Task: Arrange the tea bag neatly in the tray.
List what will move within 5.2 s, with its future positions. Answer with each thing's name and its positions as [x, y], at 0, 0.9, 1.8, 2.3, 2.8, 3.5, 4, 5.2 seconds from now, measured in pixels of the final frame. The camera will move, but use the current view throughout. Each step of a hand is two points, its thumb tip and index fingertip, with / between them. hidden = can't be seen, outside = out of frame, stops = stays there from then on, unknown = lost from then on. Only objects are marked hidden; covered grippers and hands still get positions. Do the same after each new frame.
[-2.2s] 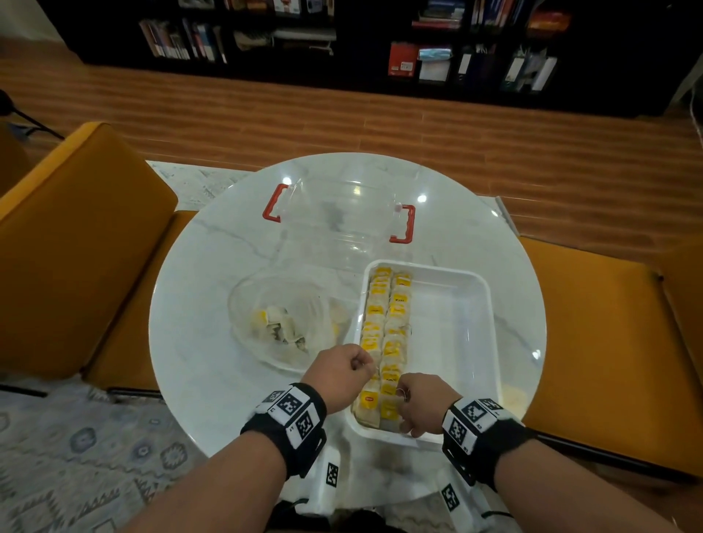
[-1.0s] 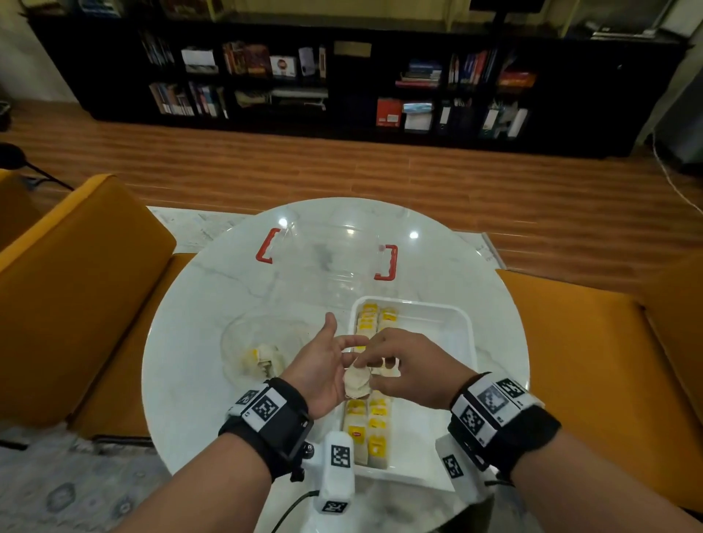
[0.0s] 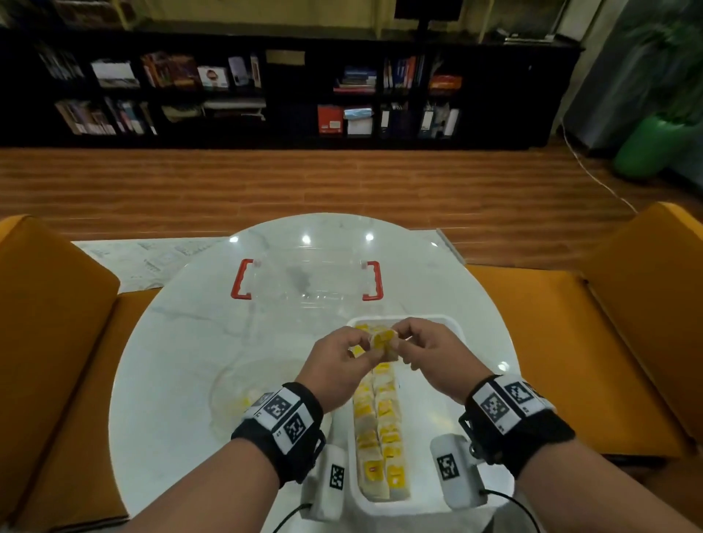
tea bag with yellow tag: [384, 342] [399, 336] hidden hidden hidden [396, 330] stops
tea bag with yellow tag: hidden hidden [356, 370] [373, 361] [389, 333] [399, 341] [397, 340] [391, 341]
clear plastic bag: [253, 396] [253, 396] [253, 396] [253, 396] [253, 396] [253, 396] [253, 396] [267, 405]
left hand: [391, 347]/[379, 355] [366, 357]/[348, 350] [340, 322]/[364, 342] [356, 313]/[393, 338] [396, 339]/[380, 356] [354, 358]/[340, 361] [356, 355]/[339, 355] [266, 417]/[264, 407]
right hand: [391, 340]/[387, 342] [408, 330]/[403, 329] [397, 324]/[393, 322] [378, 346]/[375, 343] [398, 332]/[399, 339] [406, 339]/[404, 342] [405, 336]/[409, 335] [300, 414]/[270, 386]

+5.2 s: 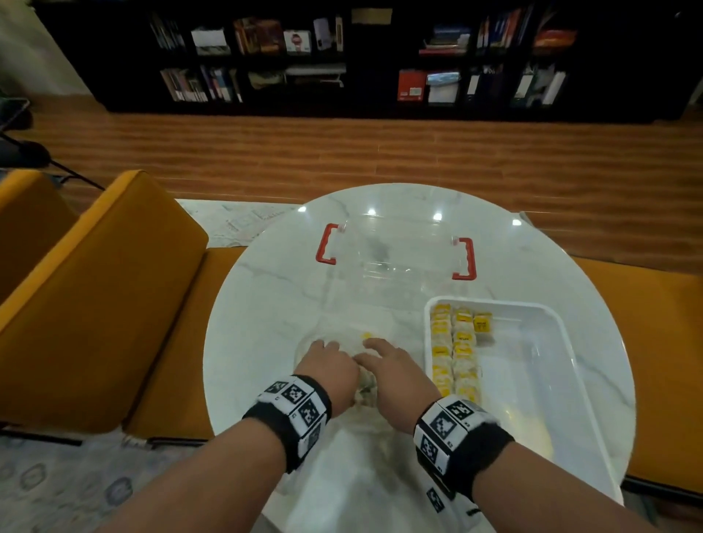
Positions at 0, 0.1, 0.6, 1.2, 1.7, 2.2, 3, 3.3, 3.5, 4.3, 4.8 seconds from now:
clear plastic bag: [346, 371] [347, 372] [355, 376] [354, 384] [354, 385] [354, 392] [365, 388] stops
bunch of tea bags: [365, 386] [365, 386] [362, 379] [360, 378] [358, 380] [346, 361] [337, 364] [339, 366] [338, 360] [404, 334] [451, 332]
tea bag with yellow tag: hidden hidden hidden hidden hidden hidden hidden [360, 356] [371, 353] [423, 308] [456, 310]
left hand: [344, 383]/[341, 373] [329, 386]/[328, 381] [342, 382]/[341, 358] [331, 377]/[335, 361] [331, 387]/[334, 374] [347, 368]/[345, 356] [352, 354]/[356, 341] [350, 346]/[355, 338] [356, 342]/[350, 337] [394, 346]/[418, 325] [428, 346]/[453, 325]
right hand: [379, 386]/[349, 353] [383, 390]/[356, 365] [391, 392]/[370, 358] [392, 388]/[366, 353] [394, 389]/[364, 353] [392, 379]/[366, 346] [354, 354]/[356, 351] [368, 349]/[369, 348] [379, 344]/[376, 344] [429, 305]/[430, 304] [457, 314]/[449, 311]

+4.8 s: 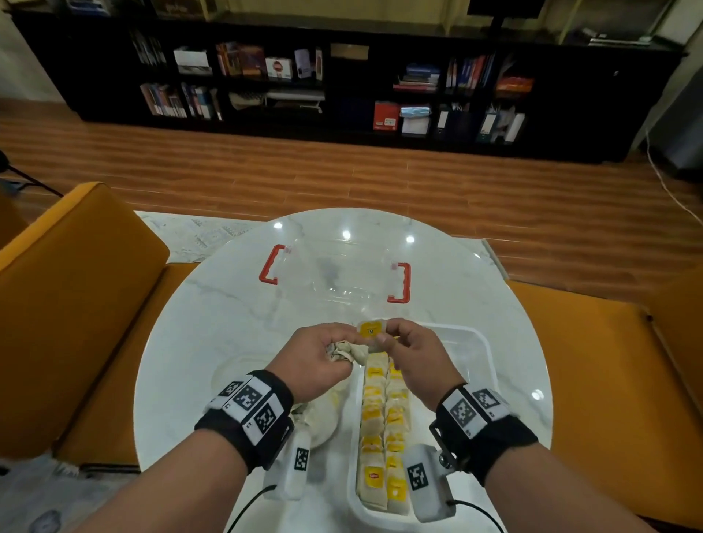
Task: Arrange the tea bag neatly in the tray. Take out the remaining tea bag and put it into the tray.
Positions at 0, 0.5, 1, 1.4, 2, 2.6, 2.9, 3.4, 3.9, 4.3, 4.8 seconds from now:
bunch of tea bags: [347, 353] [351, 371] [341, 372] [319, 353] [323, 356] [361, 354] [373, 357] [390, 364] [378, 349] [392, 300] [391, 313]
tea bag with yellow tag: [371, 332] [430, 364] [419, 354] [419, 349] [422, 355] stops
tea bag with yellow tag: hidden hidden hidden hidden hidden hidden hidden [398, 340] [436, 311] [437, 300] [440, 310]
left hand: [346, 366]/[371, 346] [347, 382]/[369, 364] [344, 384]/[363, 369] [334, 349]/[336, 339] [328, 335]/[332, 333] [349, 305]/[384, 324] [355, 304]/[397, 325] [381, 309]/[405, 344] [390, 308]/[391, 328] [435, 322]/[419, 289] [420, 316]/[417, 319]
right hand: [378, 335]/[370, 333] [437, 365]/[439, 367] [427, 355]/[427, 357] [422, 342]/[423, 341] [345, 385]/[336, 363] [375, 347]/[364, 330] [385, 341]/[378, 340] [414, 316]/[403, 316] [438, 283]/[431, 284] [438, 272]/[431, 275] [437, 306]/[433, 310]

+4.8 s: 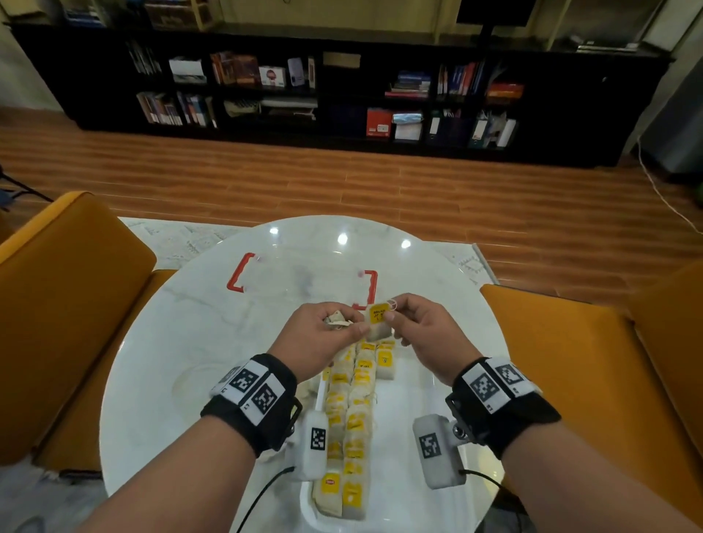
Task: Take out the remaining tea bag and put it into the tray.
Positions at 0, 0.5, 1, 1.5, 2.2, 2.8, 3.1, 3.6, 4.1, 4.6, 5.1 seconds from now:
bunch of tea bags: [338, 321] [321, 344] [308, 345] [327, 365] [326, 390] [320, 355] [325, 305] [322, 294] [318, 289] [316, 313] [332, 324]
tea bag with yellow tag: [379, 319] [388, 369] stops
tea bag with yellow tag: hidden hidden hidden hidden [350, 350] [353, 325] [358, 313] [354, 305] [355, 302] [354, 324] [357, 327]
left hand: [367, 324]/[364, 327] [349, 349]/[344, 351] [333, 340]/[331, 345] [318, 324]/[344, 338] [332, 318]/[346, 351] [323, 324]/[327, 337] [357, 314]/[350, 296] [355, 296]/[356, 300] [350, 287]/[352, 297] [345, 311]/[341, 329] [355, 331]/[357, 341]
right hand: [386, 314]/[381, 318] [393, 364]/[393, 366] [393, 360]/[395, 362] [345, 345]/[334, 326] [363, 329]/[355, 331] [362, 304]/[352, 307] [361, 298]/[348, 297] [357, 352]/[350, 313] [351, 354]/[346, 328] [360, 324]/[363, 320] [365, 326]/[372, 311]

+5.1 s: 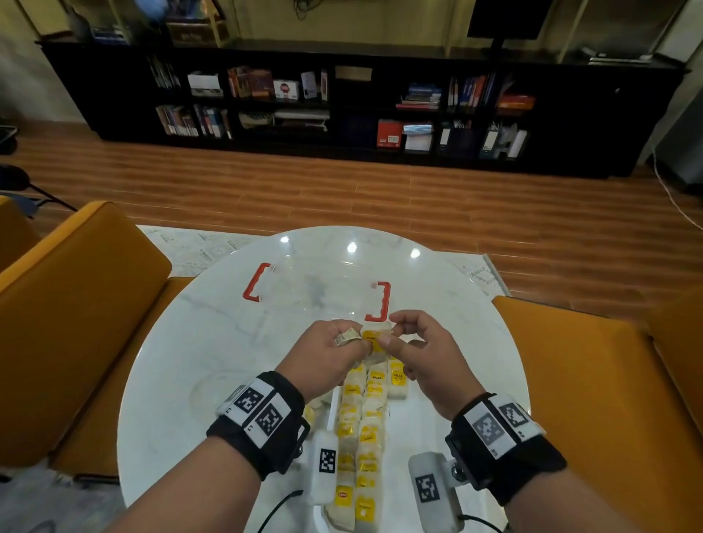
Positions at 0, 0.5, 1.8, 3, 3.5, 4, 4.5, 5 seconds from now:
bunch of tea bags: [348, 336] [340, 365] [342, 374] [352, 334] [351, 349] [332, 359] [322, 362] [319, 353]
tea bag with yellow tag: [372, 340] [405, 379] hidden [396, 374] [396, 374] [396, 374] [396, 374] hidden
tea bag with yellow tag: hidden hidden hidden [385, 331] [396, 347] [398, 399] stops
left hand: [370, 343]/[373, 353] [356, 367]/[362, 373] [327, 332]/[369, 350] [387, 334]/[379, 326] [379, 352]/[374, 358] [359, 361]/[354, 368] [350, 363]/[345, 370] [296, 307]/[335, 328]
right hand: [380, 338]/[387, 324] [412, 378]/[411, 383] [368, 358]/[365, 346] [391, 324]/[390, 325] [405, 346]/[401, 348] [405, 394]/[407, 396] [403, 392]/[405, 395] [358, 353]/[354, 342]

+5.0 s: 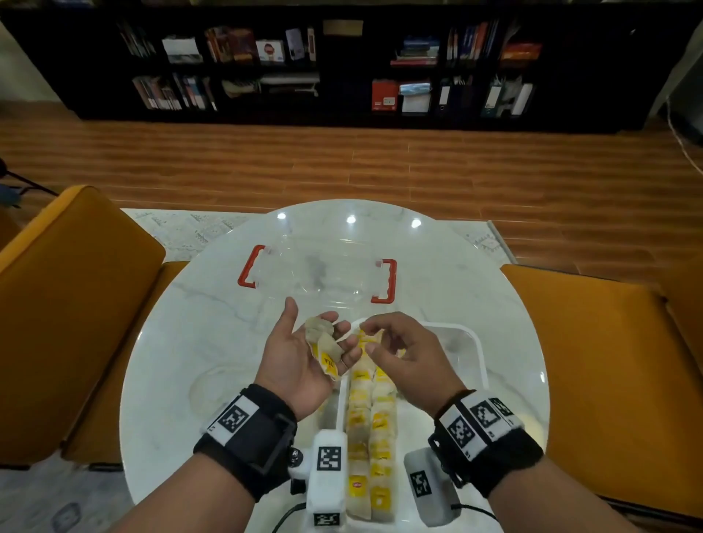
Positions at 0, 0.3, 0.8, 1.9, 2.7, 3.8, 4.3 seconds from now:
bunch of tea bags: [323, 345] [335, 340] [368, 354] [339, 357] [322, 363] [342, 340] [355, 349]
tea bag with yellow tag: hidden hidden [396, 348] [415, 375] [407, 387] hidden [410, 405]
left hand: [295, 296]/[339, 316] [316, 302]/[348, 317] [407, 361]/[395, 350] [370, 355]/[368, 360] [352, 361]/[352, 365] [306, 305]/[370, 317] [342, 325]/[358, 326]
right hand: [366, 344]/[362, 332] [349, 361]/[351, 357] [404, 333]/[400, 328] [427, 372]/[427, 379] [411, 379]/[422, 380] [349, 359]/[343, 342] [365, 337]/[360, 339]

